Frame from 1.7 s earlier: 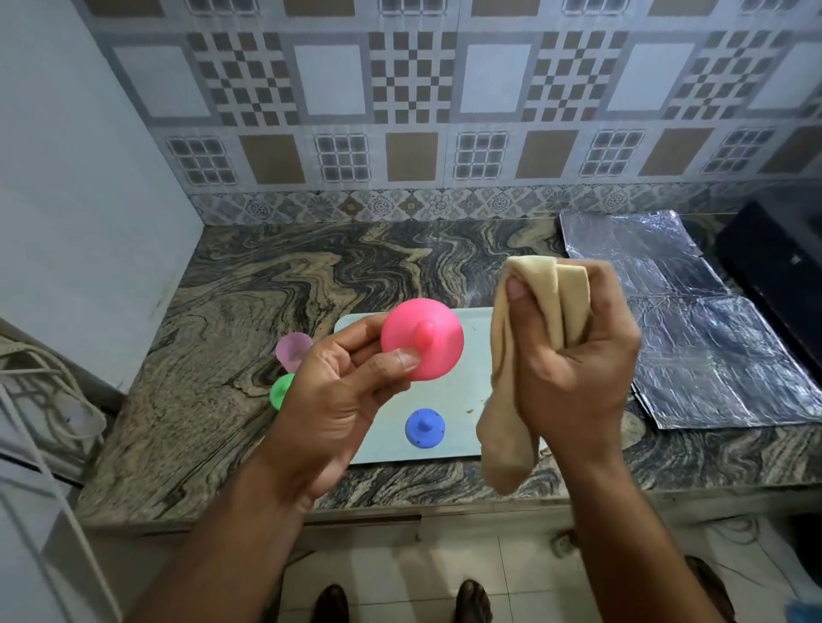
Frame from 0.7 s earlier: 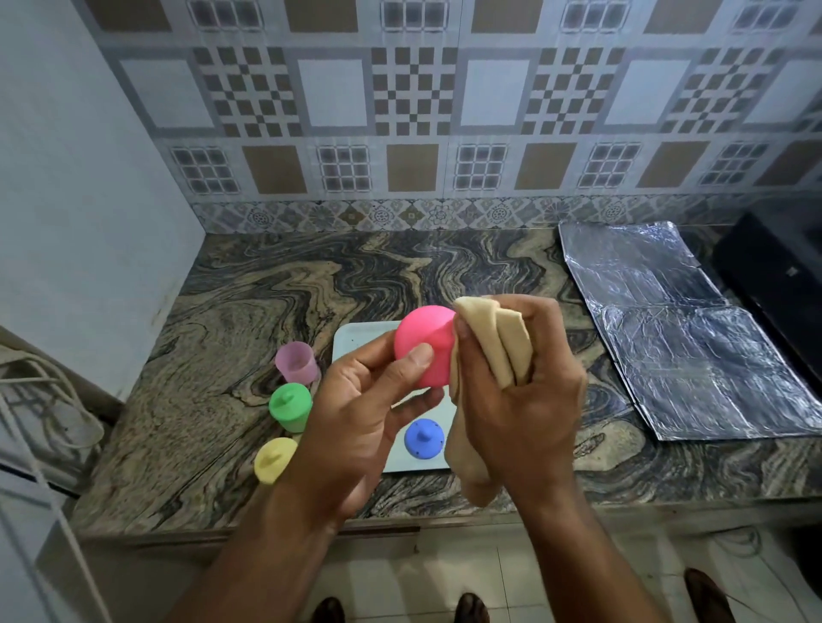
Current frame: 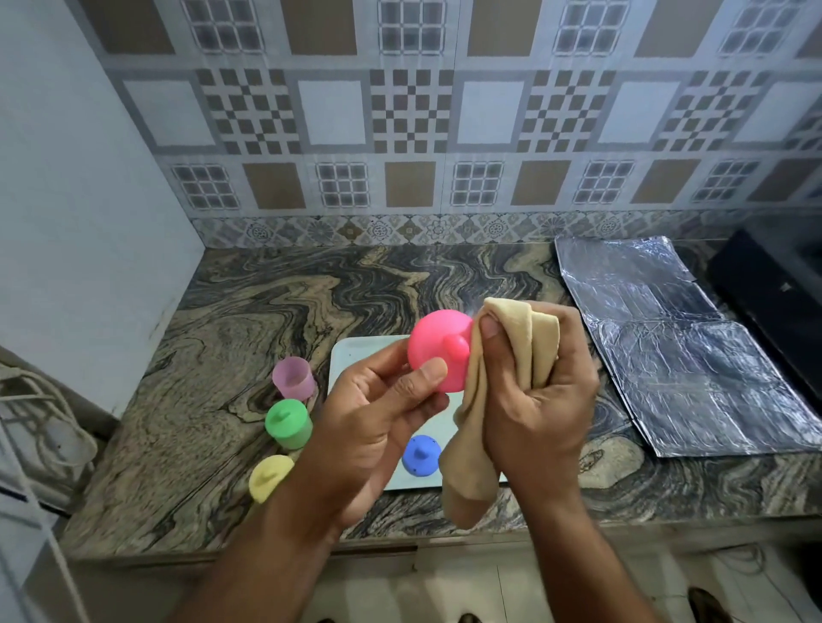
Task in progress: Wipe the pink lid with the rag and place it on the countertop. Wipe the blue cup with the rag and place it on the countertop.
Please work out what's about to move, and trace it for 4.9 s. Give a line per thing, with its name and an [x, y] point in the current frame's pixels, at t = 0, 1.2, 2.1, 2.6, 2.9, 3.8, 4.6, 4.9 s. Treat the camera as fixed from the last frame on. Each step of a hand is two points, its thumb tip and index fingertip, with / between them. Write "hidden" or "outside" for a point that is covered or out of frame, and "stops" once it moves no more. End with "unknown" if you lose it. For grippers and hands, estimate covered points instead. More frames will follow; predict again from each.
pink lid: [444, 349] [438, 367] [437, 355] [359, 345] [282, 358] [292, 372] stops
beige rag: [497, 385] [499, 375] [496, 407] [467, 424] [473, 434] [468, 432] [640, 512] [655, 531]
left hand: [446, 373]/[456, 341] [436, 384]/[440, 368] [415, 372]/[403, 347] [346, 351]/[335, 342] [272, 362]/[268, 356] [290, 379]/[283, 372] [490, 442]/[525, 388] [504, 436]/[525, 393]
right hand: [489, 322]/[504, 326] [479, 305]/[504, 327] [474, 333]/[491, 337] [438, 364]/[457, 366] [449, 372]/[464, 377] [442, 373]/[462, 377] [625, 442]/[634, 442] [651, 472]/[652, 453]

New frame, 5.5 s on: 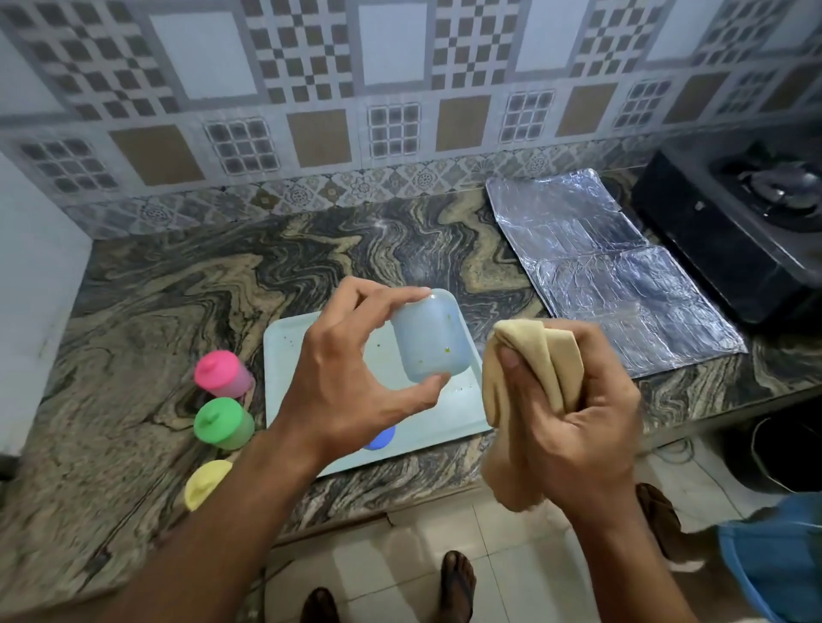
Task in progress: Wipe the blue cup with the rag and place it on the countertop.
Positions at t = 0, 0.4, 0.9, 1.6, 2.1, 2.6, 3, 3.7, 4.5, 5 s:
translucent blue cup: [430, 335] [376, 333] [362, 319] [352, 336] [347, 319] [348, 338] [299, 314] [344, 340] [316, 323] [329, 331]
beige rag: [524, 392] [438, 352] [462, 341] [419, 328] [443, 358] [412, 337] [417, 374] [419, 336] [408, 363] [425, 343]
left hand: [439, 378]/[422, 293] [405, 378]/[380, 283] [384, 366]/[328, 283] [386, 379]/[329, 288] [379, 372]/[302, 270] [385, 381]/[326, 283] [330, 374]/[236, 286] [373, 388]/[302, 298] [371, 364]/[298, 259] [372, 371]/[305, 276]
right hand: [506, 351]/[522, 347] [412, 323]/[431, 311] [442, 274]/[465, 292] [383, 286]/[402, 273] [415, 293]/[437, 292] [368, 290]/[390, 278] [398, 303]/[418, 302] [385, 280]/[405, 284] [378, 318]/[390, 305] [395, 316]/[401, 303]

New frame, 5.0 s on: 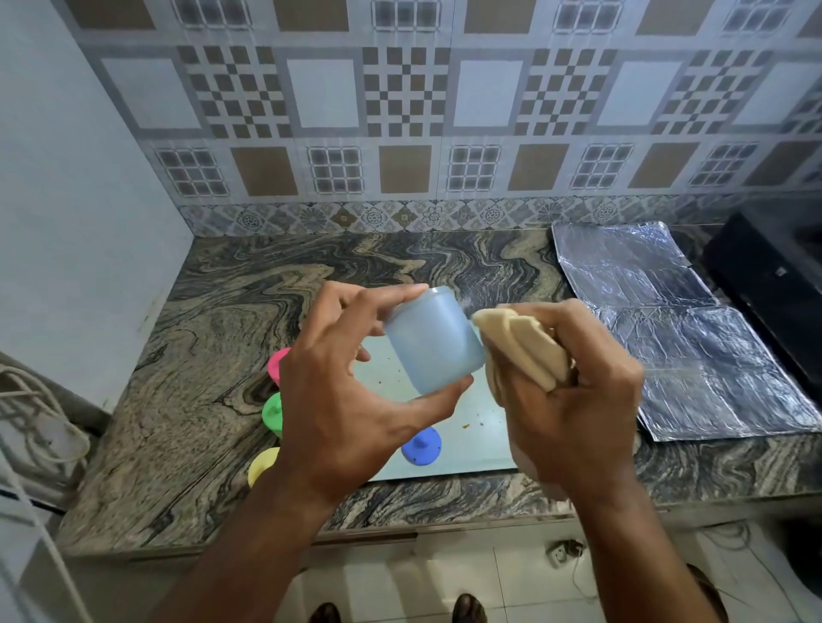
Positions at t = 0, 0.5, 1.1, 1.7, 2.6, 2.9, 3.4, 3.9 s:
translucent blue cup: [434, 340] [446, 343] [418, 337] [438, 369] [446, 347] [429, 322] [431, 320] [466, 333]
beige rag: [518, 364] [527, 387] [505, 399] [500, 373] [517, 362] [529, 363] [526, 375] [543, 386]
left hand: [466, 381]/[422, 290] [464, 394]/[435, 300] [442, 387]/[377, 319] [466, 411]/[424, 321] [470, 386]/[423, 299] [444, 375]/[385, 298] [457, 362]/[408, 272] [498, 380]/[439, 296]
right hand: [491, 336]/[501, 325] [494, 345]/[515, 336] [496, 345]/[511, 342] [473, 326]/[485, 316] [486, 319]/[504, 306] [512, 300]/[532, 312] [501, 323]/[519, 317] [508, 362]/[526, 349]

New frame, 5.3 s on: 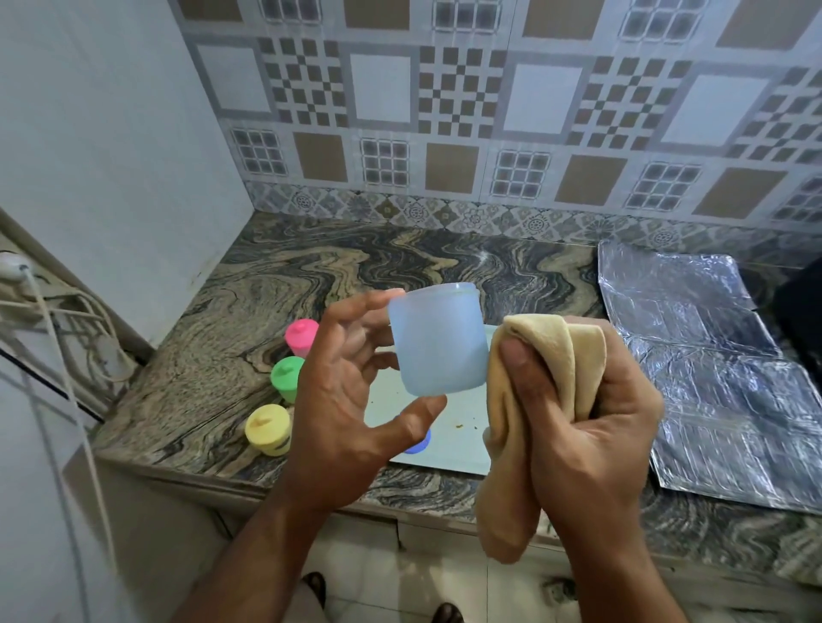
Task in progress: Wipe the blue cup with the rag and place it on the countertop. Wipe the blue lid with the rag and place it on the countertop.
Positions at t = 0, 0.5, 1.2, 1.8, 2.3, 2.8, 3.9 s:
translucent blue cup: [438, 339] [402, 350] [366, 336] [286, 297] [252, 257] [314, 287] [315, 306]
beige rag: [529, 411] [494, 396] [472, 415] [435, 342] [445, 372] [478, 387] [515, 451]
left hand: [438, 391]/[389, 297] [404, 339]/[408, 306] [361, 341]/[404, 319] [333, 339]/[371, 300] [293, 280]/[277, 258] [336, 312]/[320, 284] [427, 450]/[411, 412]
right hand: [510, 342]/[526, 348] [476, 325]/[489, 337] [466, 350]/[475, 363] [408, 297]/[415, 284] [429, 308]/[440, 323] [468, 341]/[472, 334] [504, 390]/[512, 400]

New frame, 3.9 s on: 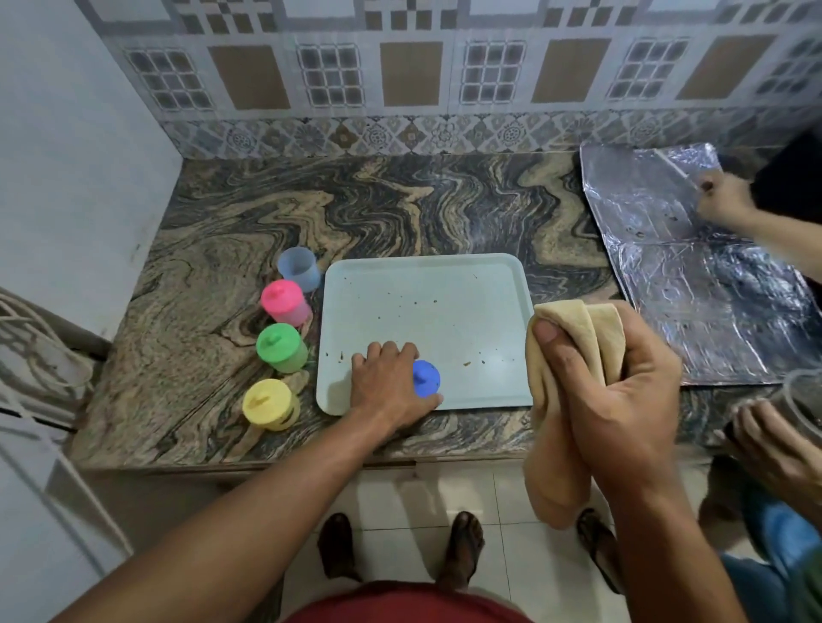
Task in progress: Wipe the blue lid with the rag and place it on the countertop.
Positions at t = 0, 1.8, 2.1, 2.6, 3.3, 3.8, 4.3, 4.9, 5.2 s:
blue lid: [423, 378] [476, 351] [472, 340] [483, 279] [483, 305] [481, 277] [483, 337] [470, 356] [450, 315]
beige rag: [565, 392] hidden [551, 328] [552, 334] [555, 294] [553, 323] [531, 295] [526, 313] [548, 356]
left hand: [442, 395]/[416, 359] [464, 340]/[466, 326] [438, 330]/[460, 317] [459, 255]/[499, 252] [467, 325]/[494, 302] [483, 307]/[506, 262] [474, 332]/[488, 332] [473, 342]/[478, 347] [440, 298]/[455, 309]

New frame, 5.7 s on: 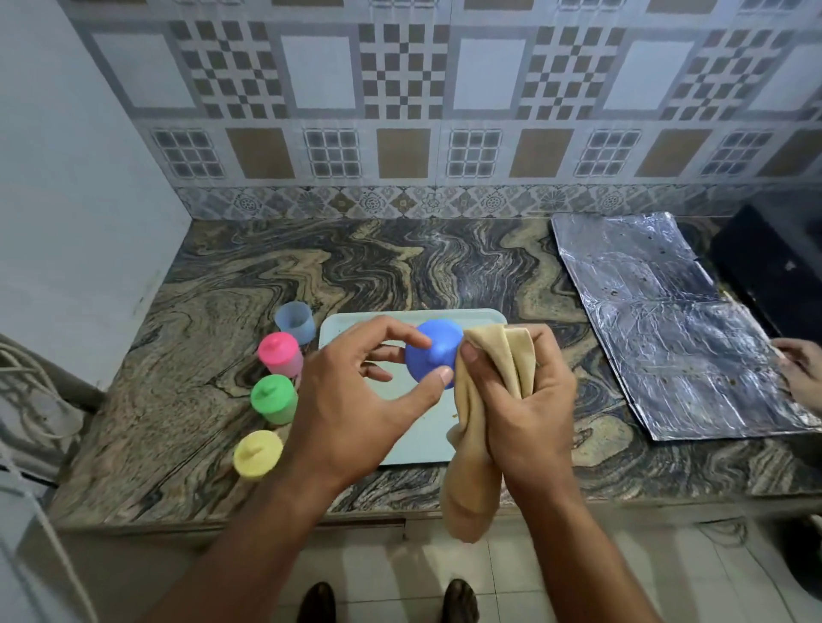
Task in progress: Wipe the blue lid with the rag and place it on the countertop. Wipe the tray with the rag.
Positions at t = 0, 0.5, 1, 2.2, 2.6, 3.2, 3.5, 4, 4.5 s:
blue lid: [435, 352] [305, 299] [293, 313] stops
beige rag: [485, 409] [464, 406] [444, 409] [443, 437] [386, 372] [325, 431] [326, 422] [332, 356] [348, 324]
left hand: [445, 376]/[427, 352] [301, 303]/[289, 302] [288, 312]/[281, 308] [301, 296]/[295, 288] [362, 469]/[364, 460] [370, 468]/[361, 460] [369, 464]/[366, 456] stops
right hand: [465, 348]/[491, 357] [443, 348]/[461, 354] [426, 359]/[441, 363] [443, 373]/[435, 376] [374, 351]/[371, 333] [336, 435]/[323, 423] [336, 423]/[329, 414] [341, 360]/[338, 350] [356, 328]/[354, 318]

